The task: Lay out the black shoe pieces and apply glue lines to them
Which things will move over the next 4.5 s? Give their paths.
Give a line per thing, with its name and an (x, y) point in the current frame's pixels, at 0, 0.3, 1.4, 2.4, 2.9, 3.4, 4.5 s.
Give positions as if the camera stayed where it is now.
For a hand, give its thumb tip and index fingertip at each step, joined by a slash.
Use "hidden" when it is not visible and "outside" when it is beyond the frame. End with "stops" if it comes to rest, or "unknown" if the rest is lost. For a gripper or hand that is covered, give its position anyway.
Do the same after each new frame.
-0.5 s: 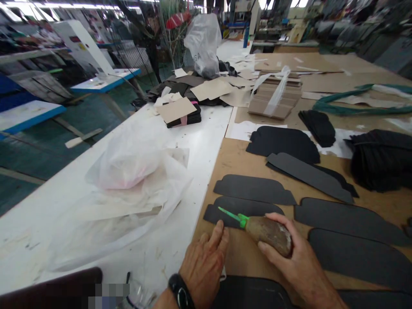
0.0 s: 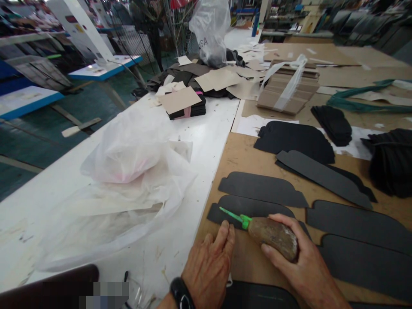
glue bottle with green nozzle: (270, 235) (270, 234) (283, 231) (337, 254) (360, 267) (364, 276) (365, 285)
white cloth rag: (230, 280) (230, 279) (232, 278) (231, 272) (230, 272) (231, 271) (284, 265)
left hand: (219, 267)/(234, 228) (218, 267)/(234, 228) (212, 270)/(233, 227) (212, 258)/(230, 227) (211, 258)/(229, 227) (214, 256)/(230, 226) (270, 237)/(281, 228)
right hand: (268, 242)/(271, 219) (268, 241)/(271, 219) (280, 236)/(286, 219) (331, 255)/(338, 241) (355, 267)/(361, 253) (357, 275)/(367, 262) (361, 286)/(363, 268)

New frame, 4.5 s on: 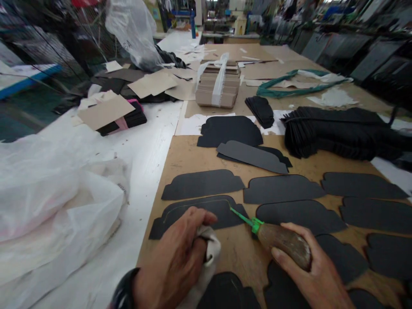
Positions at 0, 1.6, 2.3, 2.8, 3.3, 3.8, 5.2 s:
glue bottle with green nozzle: (282, 243) (285, 241) (209, 190) (207, 189) (208, 187) (212, 185) (244, 184)
white cloth rag: (206, 261) (146, 258) (175, 237) stops
left hand: (193, 239)/(210, 223) (153, 215)/(166, 205) (159, 240)/(178, 203) (159, 238)/(178, 202) (159, 238)/(178, 202) (160, 235)/(178, 201) (159, 228)/(179, 200)
right hand: (278, 246)/(283, 228) (292, 235)/(281, 221) (207, 197)/(209, 179) (206, 195)/(207, 179) (206, 193)/(208, 177) (210, 190)/(213, 176) (241, 188)/(246, 176)

